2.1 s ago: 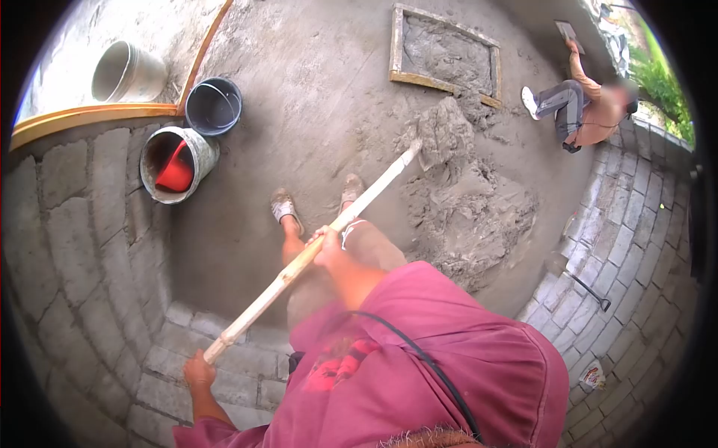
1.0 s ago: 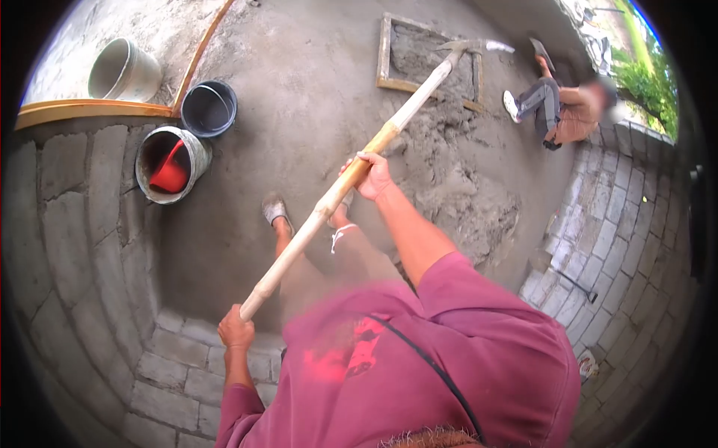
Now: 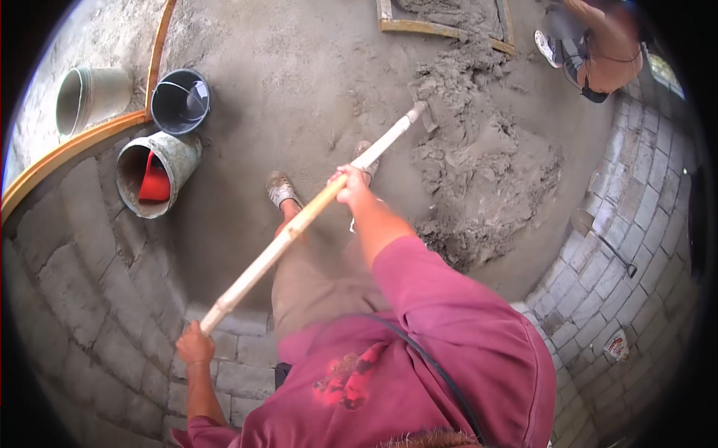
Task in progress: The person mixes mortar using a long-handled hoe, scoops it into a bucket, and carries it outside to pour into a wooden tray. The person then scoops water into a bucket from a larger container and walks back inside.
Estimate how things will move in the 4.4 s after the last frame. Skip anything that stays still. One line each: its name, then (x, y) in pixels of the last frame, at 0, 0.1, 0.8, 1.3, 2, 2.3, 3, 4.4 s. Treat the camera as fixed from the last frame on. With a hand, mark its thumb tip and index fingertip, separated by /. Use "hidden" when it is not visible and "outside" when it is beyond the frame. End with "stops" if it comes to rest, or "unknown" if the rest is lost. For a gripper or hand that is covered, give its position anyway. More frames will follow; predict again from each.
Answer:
long bamboo-handled mortar hoe: (320, 204) (323, 212) (373, 164) (404, 128) (298, 200) (288, 158) (362, 115) (450, 73)
left hand: (203, 334)/(197, 328) (214, 344)/(208, 338) (252, 349)/(245, 345) (293, 317)/(283, 307) (195, 413)/(185, 402) (133, 383)/(122, 365) (126, 204)/(125, 191) (286, 121)/(280, 101)
right hand: (339, 166)/(341, 170) (343, 175)/(346, 179) (383, 124)/(385, 131) (425, 52)/(425, 60) (278, 202)/(282, 204) (262, 161)/(267, 162) (422, 100)/(419, 104) (456, 66)/(458, 70)

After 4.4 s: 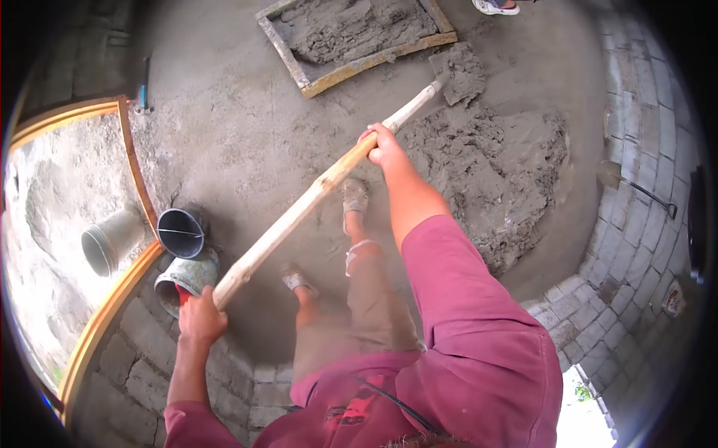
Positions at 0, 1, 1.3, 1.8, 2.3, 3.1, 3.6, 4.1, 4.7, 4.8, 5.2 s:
long bamboo-handled mortar hoe: (342, 168) (283, 403) (258, 443) outside outside outside outside outside outside outside outside
left hand: (217, 312)/(209, 298) (173, 420)/(171, 422) outside outside outside outside outside outside outside outside outside
right hand: (369, 125)/(372, 129) (369, 345)/(369, 346) (349, 374)/(342, 367) outside outside outside outside outside outside outside outside

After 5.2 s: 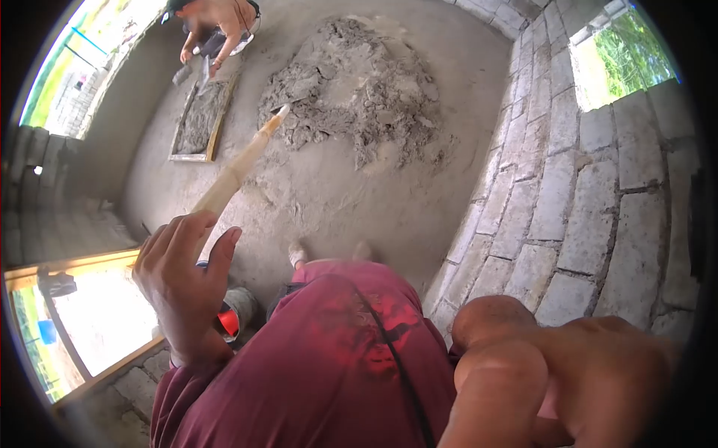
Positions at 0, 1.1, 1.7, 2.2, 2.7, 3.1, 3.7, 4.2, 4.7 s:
long bamboo-handled mortar hoe: (239, 168) (208, 176) (187, 188) (165, 203) (159, 212) (160, 214) (170, 221) (159, 221) (102, 206)
left hand: (231, 232)/(209, 221) (218, 235)/(196, 223) (213, 240)/(190, 230) (212, 269)/(190, 259) (208, 268)/(187, 260) (208, 268)/(189, 264) (220, 278)/(201, 265) (203, 273)/(184, 264) (112, 236)/(101, 231)
right hand: outside (428, 287)/(430, 290) (433, 259)/(431, 258) (431, 263)/(428, 262) (434, 263)/(433, 261) (435, 261)/(432, 260) (429, 267)/(427, 267) (424, 270)/(422, 269) (401, 273)/(400, 269)

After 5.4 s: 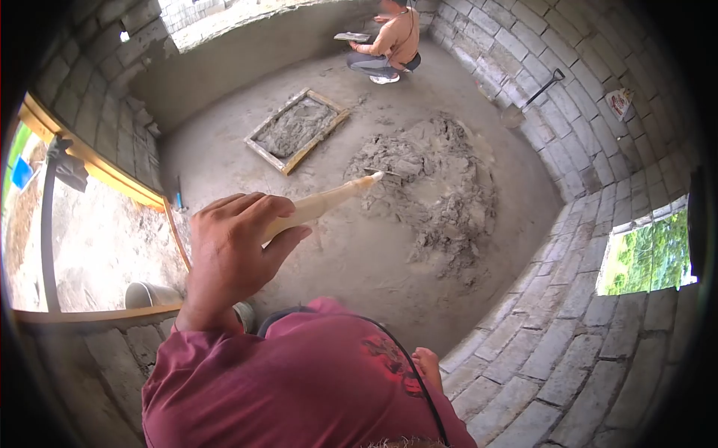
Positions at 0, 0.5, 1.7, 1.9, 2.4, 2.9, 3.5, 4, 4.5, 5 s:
long bamboo-handled mortar hoe: (322, 202) (312, 182) (431, 265) (425, 258) (377, 226) (331, 200) (402, 246) (432, 263) (407, 253) (333, 226)
left hand: (301, 230)/(285, 214) (292, 207)/(275, 189) (414, 306)/(403, 293) (413, 298)/(398, 286) (367, 267)/(349, 248) (315, 237)/(297, 219) (395, 288)/(379, 269) (418, 307)/(408, 294) (394, 296)/(379, 281) (325, 272)/(307, 254)
right hand: (417, 350)/(415, 348) (409, 356)/(408, 354) (457, 339)/(455, 339) (453, 342)/(450, 341) (431, 348)/(429, 347) (408, 345)/(407, 343) (442, 341)/(439, 340) (446, 346)/(443, 346) (433, 349)/(431, 348) (416, 351)/(414, 351)

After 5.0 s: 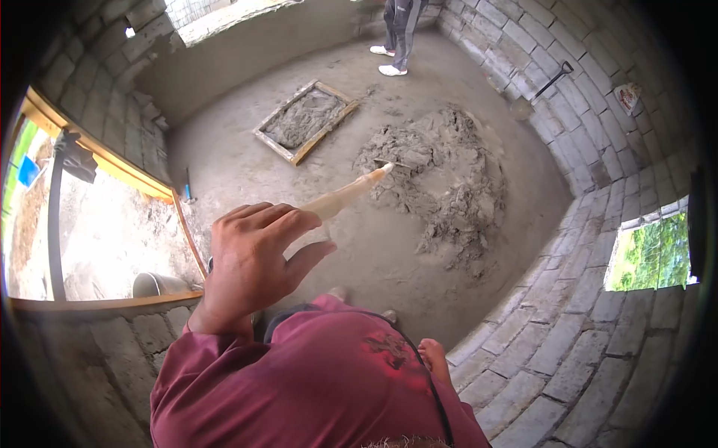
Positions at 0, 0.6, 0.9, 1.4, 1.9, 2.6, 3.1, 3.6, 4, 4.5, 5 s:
long bamboo-handled mortar hoe: (337, 199) (355, 198) (441, 251) (522, 288) (491, 267) (558, 223) (596, 261) (606, 224) (612, 172) (609, 156) (599, 146)
left hand: (328, 246)/(310, 227) (328, 229)/(319, 209) (417, 280)/(412, 265) (509, 306)/(509, 298) (474, 295)/(471, 283) (545, 250)/(554, 225) (615, 262)/(614, 242) (606, 216)/(615, 208) (611, 178)/(614, 174) (608, 159)/(609, 157) (598, 147)/(600, 146)
right hand: (422, 342)/(421, 341) (425, 352)/(424, 350) (431, 359)/(429, 357) (450, 385)/(448, 383) (451, 363)/(449, 362) (457, 351)/(455, 350) (493, 370)/(490, 369) (574, 298)/(571, 295) (565, 310)/(562, 311) (563, 283)/(561, 282) (602, 200)/(599, 200)

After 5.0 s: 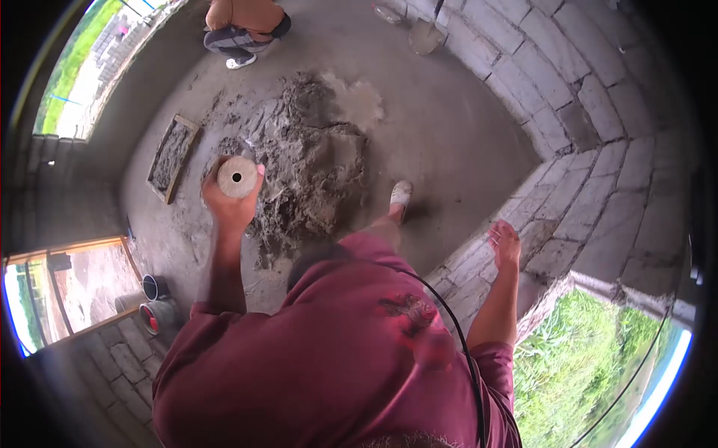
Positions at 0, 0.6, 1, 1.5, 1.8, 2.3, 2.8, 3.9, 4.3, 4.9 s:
long bamboo-handled mortar hoe: (238, 177) outside outside outside outside outside outside outside outside outside
left hand: (256, 169)/(245, 171) outside outside outside outside unknown
right hand: (502, 224)/(500, 220) (511, 189)/(510, 189) (517, 101)/(515, 104) (465, 6)/(464, 10) outside outside outside outside outside outside

